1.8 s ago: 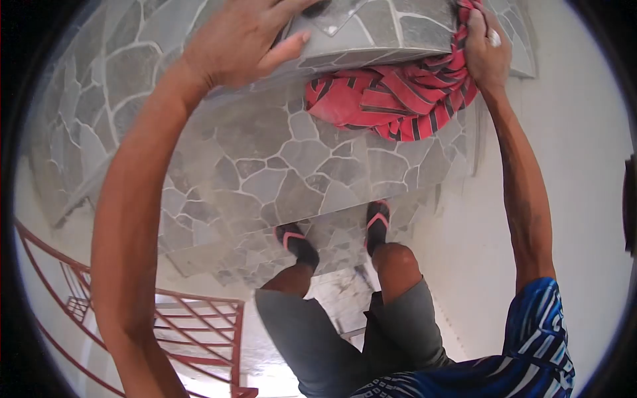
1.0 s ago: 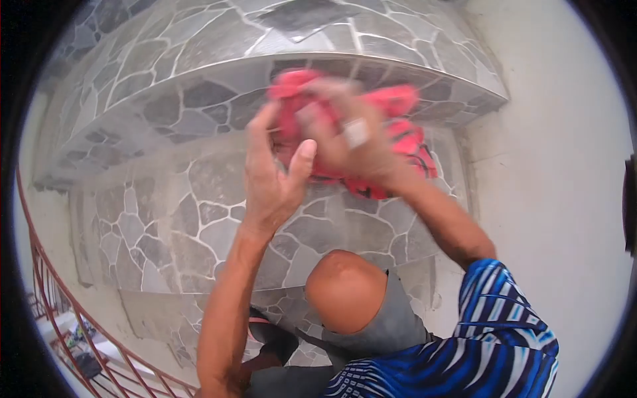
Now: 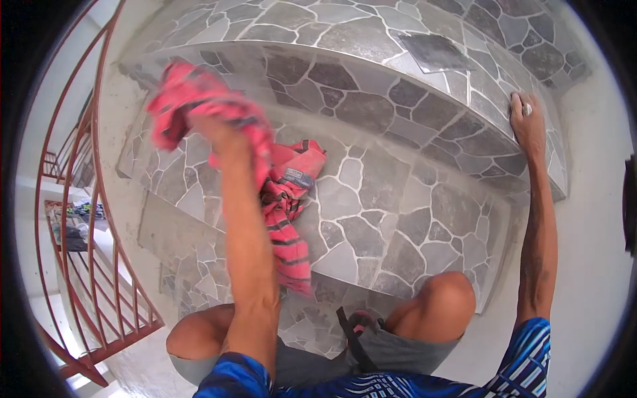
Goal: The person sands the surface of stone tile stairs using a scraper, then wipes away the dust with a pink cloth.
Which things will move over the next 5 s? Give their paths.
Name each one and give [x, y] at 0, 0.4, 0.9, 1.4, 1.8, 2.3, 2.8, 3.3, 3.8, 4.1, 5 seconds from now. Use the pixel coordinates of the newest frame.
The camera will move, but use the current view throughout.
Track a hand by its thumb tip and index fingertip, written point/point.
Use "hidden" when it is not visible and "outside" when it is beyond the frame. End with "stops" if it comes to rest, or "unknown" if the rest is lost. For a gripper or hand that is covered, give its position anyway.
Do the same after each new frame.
pink cloth with dark stripes: [267, 174] [325, 157] [277, 115] [271, 152] [272, 154] [236, 114] [246, 116] [300, 146] [255, 128] [319, 160] [342, 169]
flat metal scraper: [435, 52] [435, 52] [435, 52] [435, 52] [435, 52] [435, 52] [435, 52] [435, 52] [421, 58] [422, 58] [478, 58]
left hand: [206, 79]/[196, 68] [418, 88]/[375, 75] [217, 32]/[194, 48] [307, 71]/[273, 63] [329, 57]/[279, 52] [225, 36]/[196, 44] [237, 33]/[215, 33] [366, 75]/[313, 66] [250, 45]/[233, 46] [425, 121]/[400, 85] [459, 157]/[458, 120]
right hand: [516, 96]/[516, 92] [516, 96]/[515, 92] [514, 93]/[512, 90] [517, 97]/[514, 91] [516, 96]/[513, 90] [515, 95]/[513, 90] [518, 97]/[516, 92] [508, 89]/[511, 81] [411, 85]/[420, 51] [426, 82]/[423, 60] [481, 73]/[488, 82]

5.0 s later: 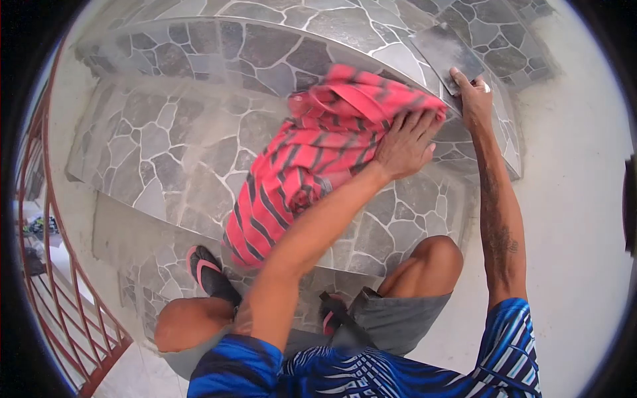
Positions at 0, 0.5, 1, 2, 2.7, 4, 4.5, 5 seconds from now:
pink cloth with dark stripes: [314, 154] [322, 124] [349, 119] [292, 137] [169, 126] [138, 107] [151, 119] [148, 118]
flat metal scraper: [448, 56] [454, 61] [443, 59] [451, 64] [450, 50] [364, 17] [196, 11] [181, 20]
left hand: [428, 143]/[429, 109] [417, 125]/[426, 99] [411, 125]/[441, 115] [340, 74]/[368, 38] [120, 30]/[104, 38] [106, 29]/[91, 41] [118, 58]/[105, 63] unknown
right hand: [453, 70]/[457, 78] [465, 73]/[465, 83] [459, 69]/[456, 65] [469, 78]/[469, 90] [451, 56]/[456, 71] [353, 9]/[368, 13] [176, 20]/[190, 9] [165, 35]/[163, 27]

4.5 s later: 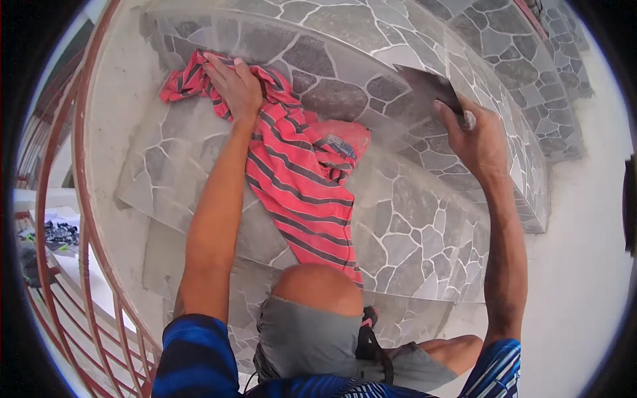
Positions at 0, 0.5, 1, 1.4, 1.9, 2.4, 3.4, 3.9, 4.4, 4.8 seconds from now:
pink cloth with dark stripes: [297, 164] [294, 162] [291, 159] [285, 156] [282, 152] [284, 153] [283, 151] [288, 145] [315, 156] [323, 153]
flat metal scraper: [433, 90] [414, 89] [394, 83] [373, 68] [335, 52] [286, 33] [408, 33] [483, 93] stops
right hand: [443, 109]/[449, 99] [413, 107]/[416, 97] [393, 98]/[395, 84] [374, 95]/[367, 65] [335, 70]/[329, 49] [289, 54]/[285, 35] [398, 48]/[407, 31] [492, 91]/[490, 103] [489, 88]/[486, 105] [490, 90]/[486, 110]

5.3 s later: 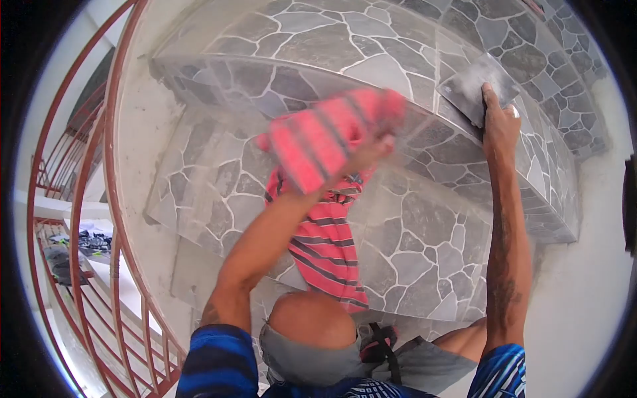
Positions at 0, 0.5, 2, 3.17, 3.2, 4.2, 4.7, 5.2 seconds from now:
pink cloth with dark stripes: [320, 179] [342, 184] [248, 160] [233, 153] [233, 154] [223, 151] [232, 165] [242, 167]
left hand: [393, 145]/[388, 114] [381, 169]/[394, 127] [194, 62]/[175, 58] [185, 58]/[179, 56] [187, 58]/[180, 56] [248, 70]/[211, 58] [251, 85]/[225, 77] [270, 103]/[247, 88]
right hand: [485, 83]/[491, 104] [490, 86]/[490, 107] [482, 82]/[486, 99] [479, 82]/[486, 96] [479, 83]/[486, 96] [479, 82]/[487, 99] [475, 78]/[485, 92] [476, 81]/[485, 102]

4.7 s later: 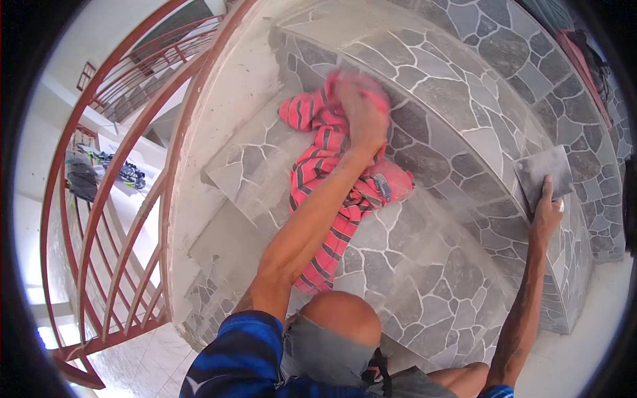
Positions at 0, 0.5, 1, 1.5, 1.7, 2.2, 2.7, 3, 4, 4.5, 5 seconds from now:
pink cloth with dark stripes: [323, 164] [329, 169] [327, 170] [320, 173] [322, 175] [326, 171] [323, 179] [317, 161] [318, 163] [367, 162] [284, 175]
left hand: [370, 100]/[348, 80] [378, 123]/[361, 100] [372, 115]/[348, 99] [361, 119]/[350, 108] [370, 135]/[351, 108] [374, 130]/[355, 103] [305, 73]/[284, 65] [305, 43]/[283, 26] [361, 97]/[340, 77] [432, 189]/[435, 163] [312, 91]/[301, 90]

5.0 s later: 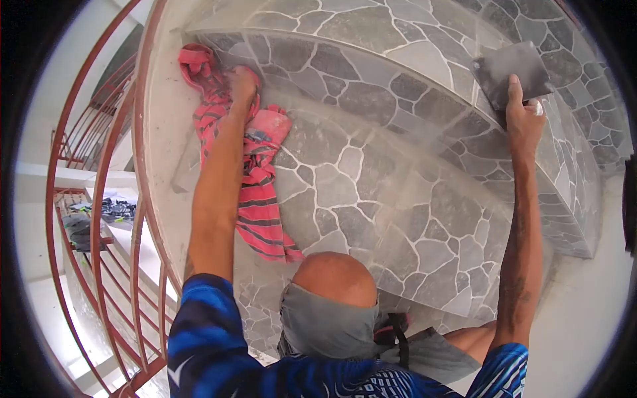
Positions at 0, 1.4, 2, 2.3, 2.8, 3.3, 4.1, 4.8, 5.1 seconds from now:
pink cloth with dark stripes: [249, 159] [266, 166] [251, 159] [252, 152] [254, 160] [236, 146] [237, 168] stops
flat metal scraper: [513, 75] [512, 73] [513, 74] [512, 70] [515, 73] [518, 74] [519, 74] [269, 88] [266, 87]
left hand: [247, 73]/[239, 75] [271, 95]/[245, 87] [283, 87]/[246, 80] [302, 99]/[274, 84] [314, 101]/[283, 85] [272, 83]/[242, 75] [232, 105]/[219, 88] stops
right hand: [512, 77]/[512, 92] [507, 78]/[508, 100] [505, 75]/[509, 105] [503, 75]/[505, 103] [505, 77]/[507, 96] [509, 79]/[512, 100] [514, 83]/[513, 103] [280, 97]/[283, 85] [269, 95]/[271, 78]

